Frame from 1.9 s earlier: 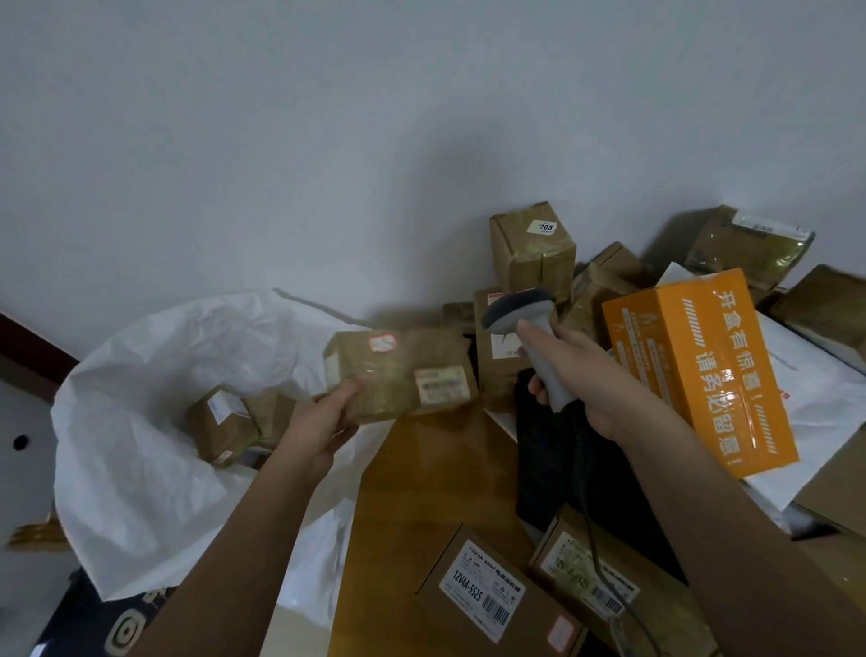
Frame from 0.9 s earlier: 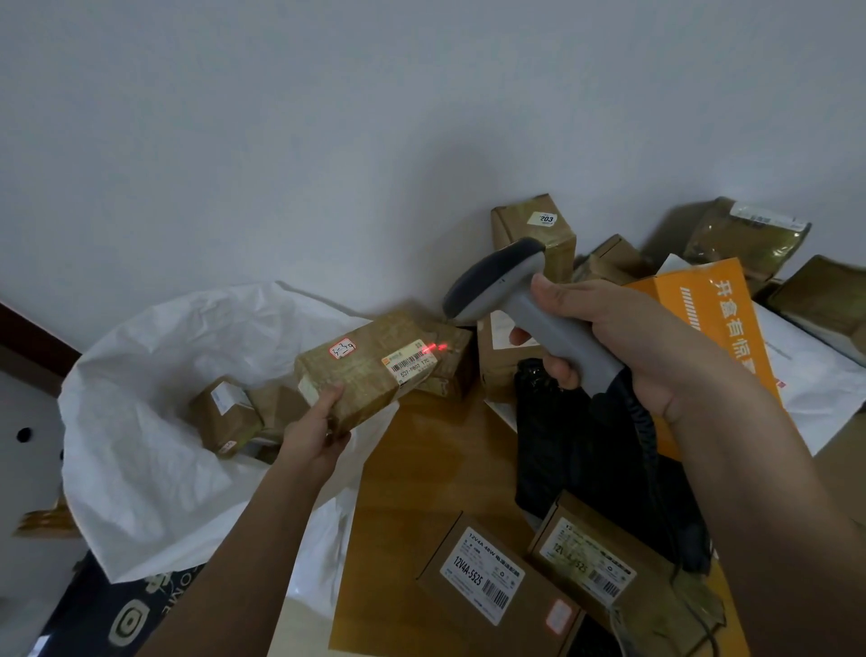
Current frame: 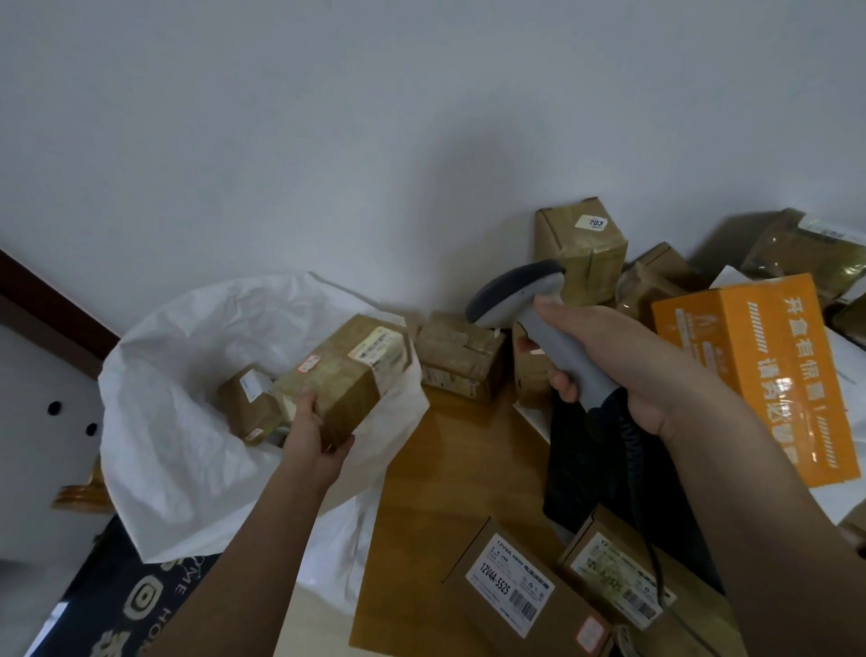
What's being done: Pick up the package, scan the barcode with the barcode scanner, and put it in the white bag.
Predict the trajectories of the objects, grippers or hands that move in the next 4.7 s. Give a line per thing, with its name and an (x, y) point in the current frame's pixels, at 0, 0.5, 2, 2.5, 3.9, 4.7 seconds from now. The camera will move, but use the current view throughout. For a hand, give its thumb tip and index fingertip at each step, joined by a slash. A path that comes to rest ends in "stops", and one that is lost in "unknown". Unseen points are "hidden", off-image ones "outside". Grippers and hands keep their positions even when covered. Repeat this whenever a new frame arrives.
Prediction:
grey barcode scanner: (541, 325) (495, 351) (663, 448) (646, 422) (629, 370) (621, 384)
taped brown box with small yellowish label: (341, 377) (319, 398) (348, 429) stops
flat brown box with white label and pink sticker: (528, 596) (528, 596) (524, 616) (492, 517) (469, 404) (443, 431)
left hand: (318, 381)/(320, 404) (299, 402)/(283, 420) outside/(535, 576) (524, 540)/(482, 504) (438, 438)/(424, 440) (413, 459)/(405, 463)
right hand: (522, 290)/(514, 326) (472, 331)/(476, 353) (642, 440)/(635, 458) (620, 421)/(611, 425) (622, 355)/(616, 356) (617, 362)/(596, 366)

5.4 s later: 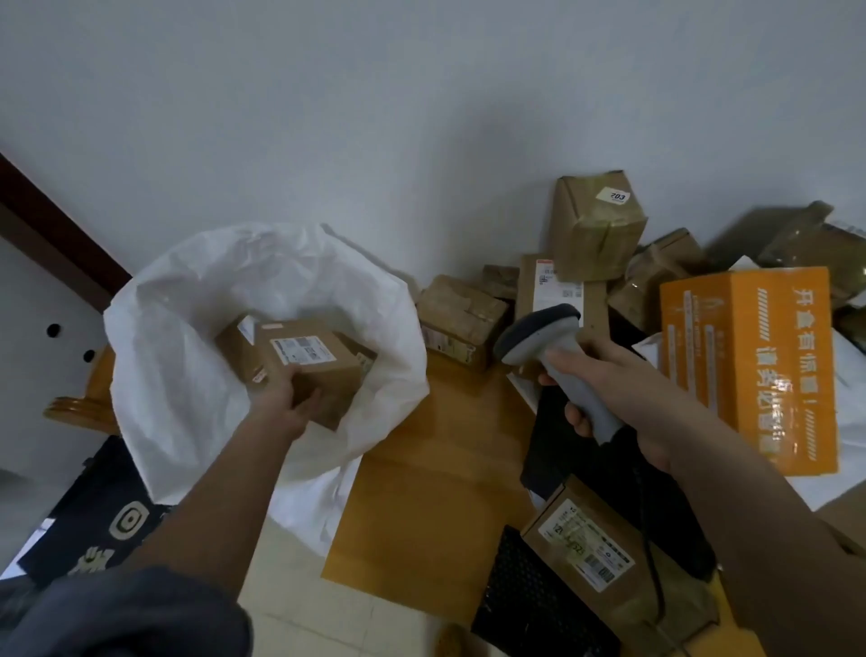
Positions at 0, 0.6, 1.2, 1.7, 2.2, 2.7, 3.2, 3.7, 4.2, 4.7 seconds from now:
grey barcode scanner: (559, 359) (577, 373) (655, 433) (716, 441) (647, 384) (616, 354) (645, 353) (659, 324) (634, 336) (614, 330)
flat brown box with white label and pink sticker: (306, 363) (311, 324) stops
long taped brown box with two labels: (616, 566) (616, 566) (616, 566) (587, 554) (478, 432) (440, 350) (445, 370) (488, 340) (479, 316) (426, 342)
left hand: (307, 367)/(295, 369) (356, 387)/(358, 387) (560, 539)/(590, 475) (532, 523)/(549, 483) (436, 457)/(426, 442) (438, 400)/(439, 393) (406, 395)/(401, 385) (441, 409)/(441, 394) (466, 396)/(453, 364) (448, 376)/(430, 368)
right hand: (541, 346)/(543, 347) (560, 360)/(567, 360) (639, 425)/(644, 424) (698, 430)/(701, 426) (639, 364)/(628, 370) (614, 331)/(594, 351) (650, 336)/(609, 336) (624, 296)/(641, 313) (590, 330)/(621, 329) (607, 311)/(600, 315)

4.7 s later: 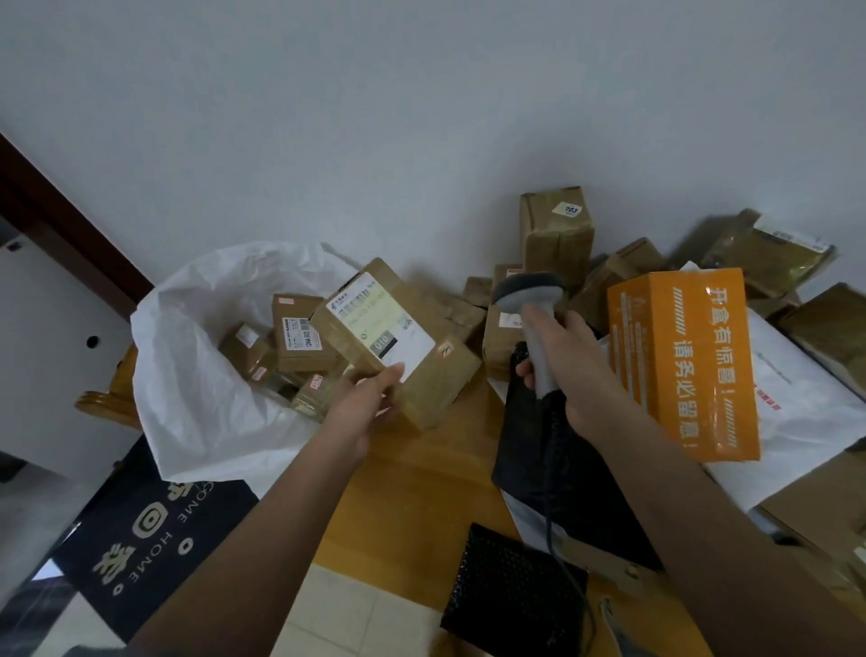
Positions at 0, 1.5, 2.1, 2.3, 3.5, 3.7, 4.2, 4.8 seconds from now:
grey barcode scanner: (534, 322) (456, 334) (488, 348) (498, 358) (655, 492) (657, 470) (629, 448) (643, 449)
long taped brown box with two labels: (395, 341) (310, 363) (350, 361) stops
small black bubble mailer: (516, 593) (516, 593) (516, 593) (516, 593) (512, 577) (483, 526) (495, 452) (500, 443)
left hand: (403, 368)/(392, 362) (311, 367)/(299, 373) (339, 384)/(341, 385) (390, 409)/(390, 407) (481, 600)/(497, 564) (443, 544)/(453, 529) (459, 493)/(468, 460) (518, 527)/(494, 478)
right hand: (523, 304)/(527, 310) (438, 322)/(439, 332) (471, 333)/(472, 339) (482, 341)/(482, 347) (635, 478)/(626, 475) (639, 461)/(628, 456) (587, 469)/(614, 433) (604, 469)/(637, 432)

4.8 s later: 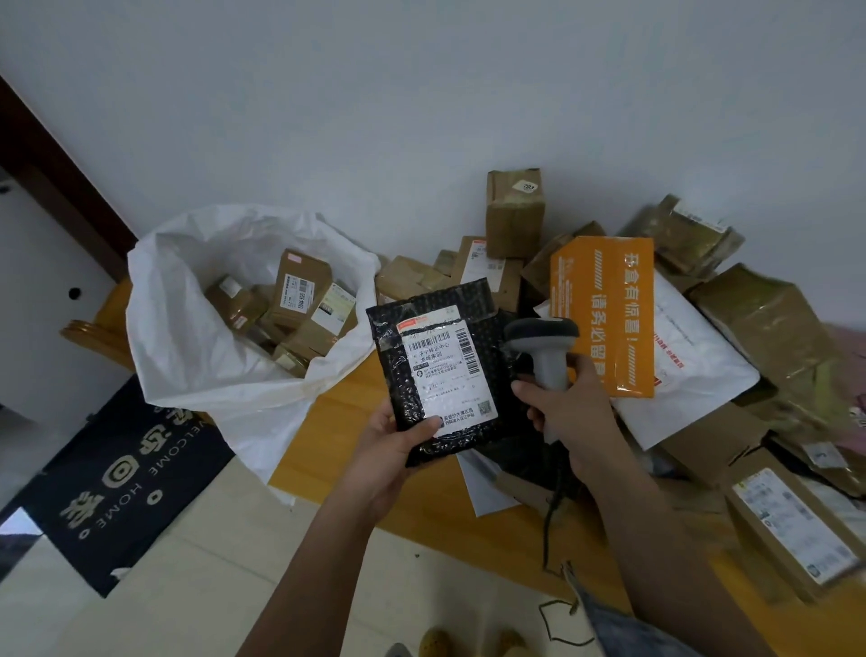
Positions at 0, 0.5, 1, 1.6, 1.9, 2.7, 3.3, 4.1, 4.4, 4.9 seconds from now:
grey barcode scanner: (545, 363) (516, 344) (538, 342) (544, 349) (510, 347) (425, 303) (540, 298) (802, 363) (800, 350) (687, 327)
small black bubble mailer: (441, 370) (418, 380) (415, 380) (415, 386) (389, 393) (279, 318) stops
orange printed box: (604, 314) (604, 314) (604, 314) (604, 314) (604, 314) (604, 314) (604, 314) (602, 295) (571, 307) (570, 285)
left hand: (443, 424)/(430, 390) (420, 417)/(406, 403) (422, 416)/(408, 405) (429, 424)/(410, 410) (397, 422)/(388, 415) (301, 325)/(295, 335) (413, 330)/(413, 333) (676, 352)/(587, 304) (607, 337)/(534, 306) (556, 307)/(536, 303)
right hand: (513, 378)/(544, 351) (514, 332)/(493, 344) (532, 322)/(510, 332) (541, 330)/(516, 344) (493, 330)/(473, 346) (404, 299)/(412, 295) (515, 294)/(520, 285) (770, 352)/(770, 344) (765, 339)/(771, 325) (665, 301)/(663, 318)

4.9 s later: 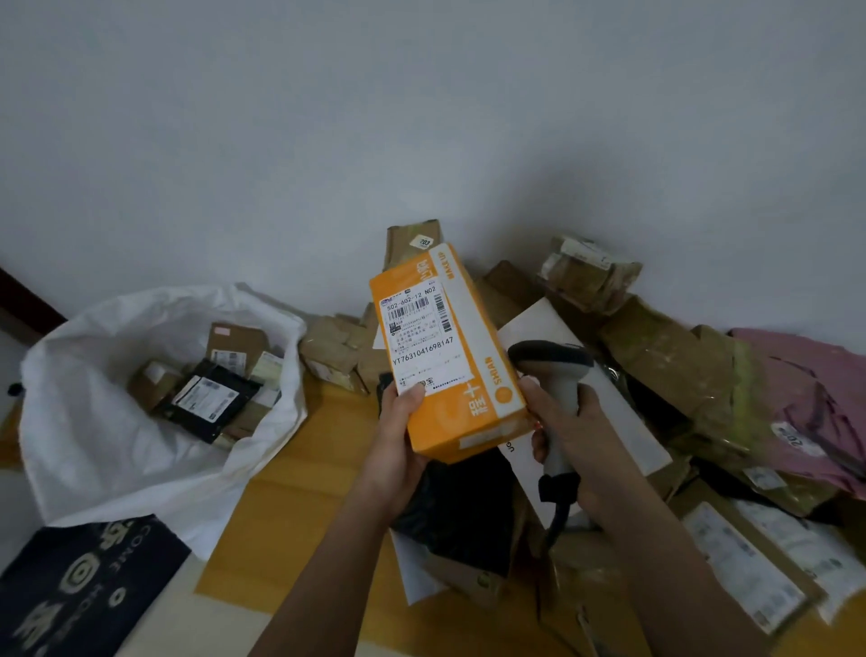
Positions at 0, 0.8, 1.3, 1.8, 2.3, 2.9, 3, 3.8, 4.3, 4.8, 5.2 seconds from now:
grey barcode scanner: (556, 393) (526, 346) (537, 366) (581, 390) (506, 402) (239, 348) (224, 336) (293, 387) (275, 379) (275, 374) (268, 360)
orange printed box: (449, 352) (411, 346) (395, 359) (396, 368) (356, 399) (217, 381) (178, 377) (159, 377) (134, 377) (105, 405) (105, 405)
large white woven sack: (162, 406) (162, 406) (162, 406) (162, 406) (162, 406) (162, 406) (162, 406) (162, 406) (162, 406) (183, 394) (192, 396)
left hand: (425, 386)/(423, 372) (433, 422)/(375, 354) (424, 424)/(361, 367) (430, 423)/(363, 376) (394, 448)/(326, 412) (268, 427)/(235, 408) (231, 424)/(203, 408) (204, 447)/(184, 397) (189, 429)/(160, 403) (110, 450)/(93, 440) (85, 428)/(45, 431)
right hand: (522, 373)/(541, 379) (520, 335)/(499, 348) (548, 348)/(497, 362) (601, 373)/(530, 388) (520, 382)/(470, 407) (215, 336)/(234, 365) (192, 348)/(217, 355) (270, 392)/(280, 391) (244, 386)/(256, 391) (254, 384)/(252, 388) (234, 366)/(251, 373)

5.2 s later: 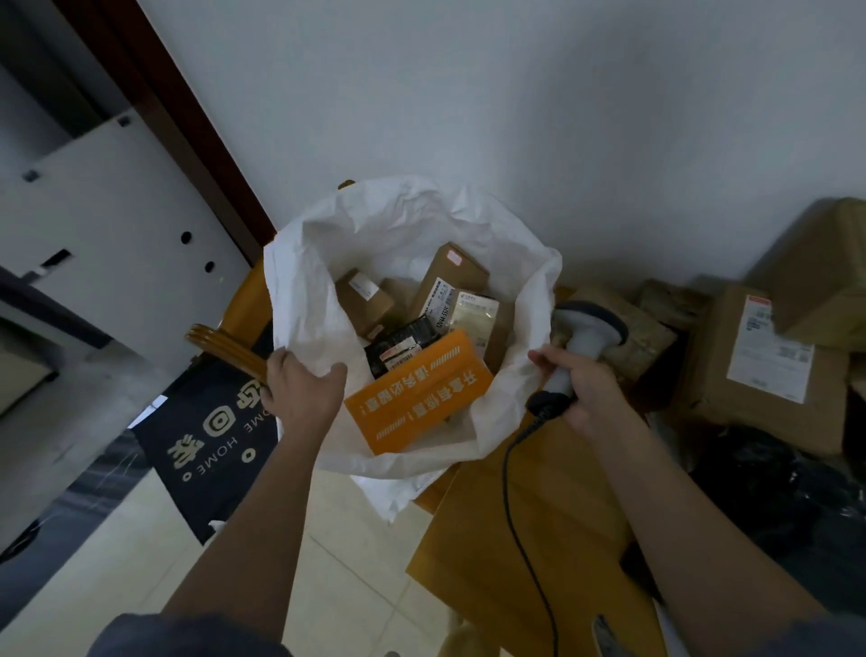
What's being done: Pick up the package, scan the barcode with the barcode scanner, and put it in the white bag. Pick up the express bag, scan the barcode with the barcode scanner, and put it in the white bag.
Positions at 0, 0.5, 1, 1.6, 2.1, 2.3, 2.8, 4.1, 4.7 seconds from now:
grey barcode scanner: (579, 350) (619, 288) (685, 253) (659, 272) (706, 329) (724, 339) (843, 391) outside outside
large white woven sack: (410, 332) (431, 348) (451, 331) (446, 338) (457, 337) (461, 334) (448, 318) (598, 419) (598, 419)
left hand: (338, 363)/(291, 349) (326, 313)/(331, 325) (328, 208)/(331, 225) (327, 239)/(334, 246) (300, 306)/(286, 302) (384, 280)/(359, 244) (604, 375)/(605, 358) outside outside
right hand: (535, 345)/(536, 352) (562, 288)/(577, 292) (626, 262)/(643, 249) (597, 276)/(611, 271) (649, 316)/(667, 326) (654, 326)/(685, 336) (779, 392)/(797, 383) outside outside

